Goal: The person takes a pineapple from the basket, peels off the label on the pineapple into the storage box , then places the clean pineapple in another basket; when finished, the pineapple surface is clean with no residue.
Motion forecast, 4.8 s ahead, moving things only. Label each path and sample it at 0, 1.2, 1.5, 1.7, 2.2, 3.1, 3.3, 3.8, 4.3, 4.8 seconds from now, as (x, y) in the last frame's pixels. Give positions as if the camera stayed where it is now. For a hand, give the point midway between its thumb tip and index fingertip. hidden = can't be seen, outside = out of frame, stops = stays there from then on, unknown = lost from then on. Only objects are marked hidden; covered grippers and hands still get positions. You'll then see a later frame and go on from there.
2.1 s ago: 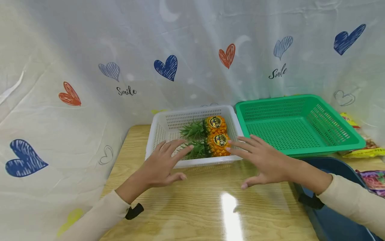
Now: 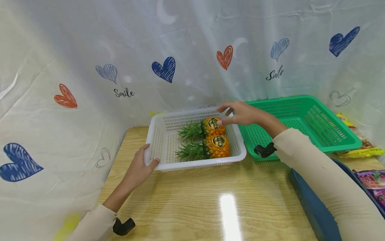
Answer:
right hand: (216, 117) (210, 118) (208, 120) (207, 122) (205, 125) stops

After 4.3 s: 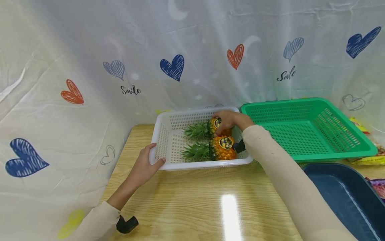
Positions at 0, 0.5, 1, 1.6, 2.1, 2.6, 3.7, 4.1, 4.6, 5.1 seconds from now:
small pineapple with green crown: (212, 128) (211, 128) (212, 127) (213, 126) (213, 125) (214, 122) (224, 125) (225, 132) (227, 148) (232, 161)
round black and gold label: (218, 123) (217, 122) (218, 122) (220, 121) (220, 119) (222, 115) (234, 117) (236, 123) (240, 139) (246, 153)
right hand: (211, 126) (213, 125) (213, 125) (215, 124) (214, 122) (216, 119) (225, 121) (226, 128) (229, 144) (235, 157)

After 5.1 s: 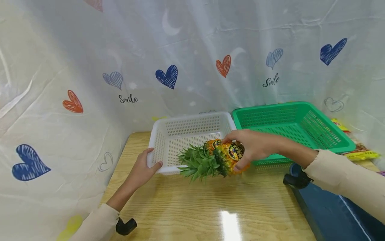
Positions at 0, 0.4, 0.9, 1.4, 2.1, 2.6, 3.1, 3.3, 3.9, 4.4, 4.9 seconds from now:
small pineapple with green crown: (223, 159) (229, 179) (231, 193) (228, 194) stops
round black and gold label: (236, 151) (241, 168) (242, 185) (240, 186) (237, 185) stops
left hand: (155, 154) (155, 155) (155, 154) (154, 154) (155, 154) (155, 154) (150, 153) (148, 151) (171, 159) (199, 176) (212, 181)
right hand: (226, 155) (230, 173) (232, 189) stops

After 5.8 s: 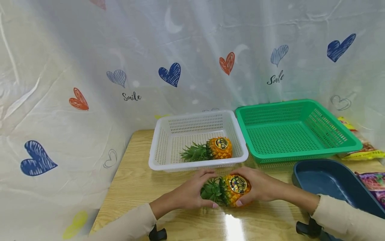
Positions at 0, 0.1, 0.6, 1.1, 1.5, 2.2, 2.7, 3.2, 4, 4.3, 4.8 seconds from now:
round black and gold label: (238, 184) (238, 184) (238, 184) (238, 184) (238, 185) (237, 184) (236, 183) (237, 184) (240, 179) (247, 177) (264, 176)
right hand: (232, 187) (232, 188) (232, 188) (232, 187) (233, 186) (236, 181) (237, 183) (238, 184) (243, 181) (252, 178) (269, 177)

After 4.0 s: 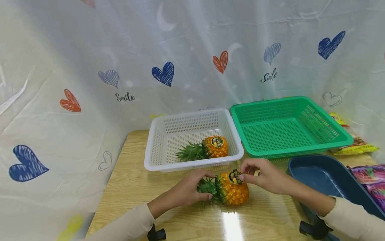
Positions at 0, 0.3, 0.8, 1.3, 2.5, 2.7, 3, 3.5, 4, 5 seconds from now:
round black and gold label: (236, 177) (243, 175) (260, 174) (278, 174) (299, 170) (300, 170) (301, 171) (300, 172) (301, 175) (299, 177)
right hand: (239, 178) (248, 176) (265, 175) (284, 174) (305, 168) (306, 168) (306, 169) (304, 171) stops

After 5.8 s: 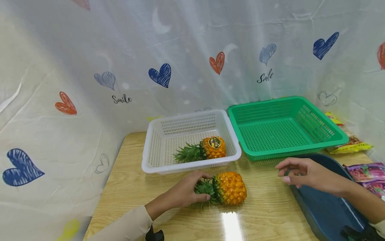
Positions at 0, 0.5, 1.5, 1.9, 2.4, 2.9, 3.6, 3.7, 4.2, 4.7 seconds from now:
small pineapple with green crown: (222, 189) (222, 189) (222, 189) (222, 189) (221, 189) (221, 189) (222, 189) (223, 188) (232, 187) (249, 176)
left hand: (211, 187) (211, 187) (211, 187) (210, 187) (210, 187) (211, 188) (211, 187) (211, 186) (203, 180) (188, 168)
right hand: (281, 172) (245, 178) (223, 181) (220, 183) (220, 185) (220, 187) (222, 187) (223, 186) (234, 184) (251, 172)

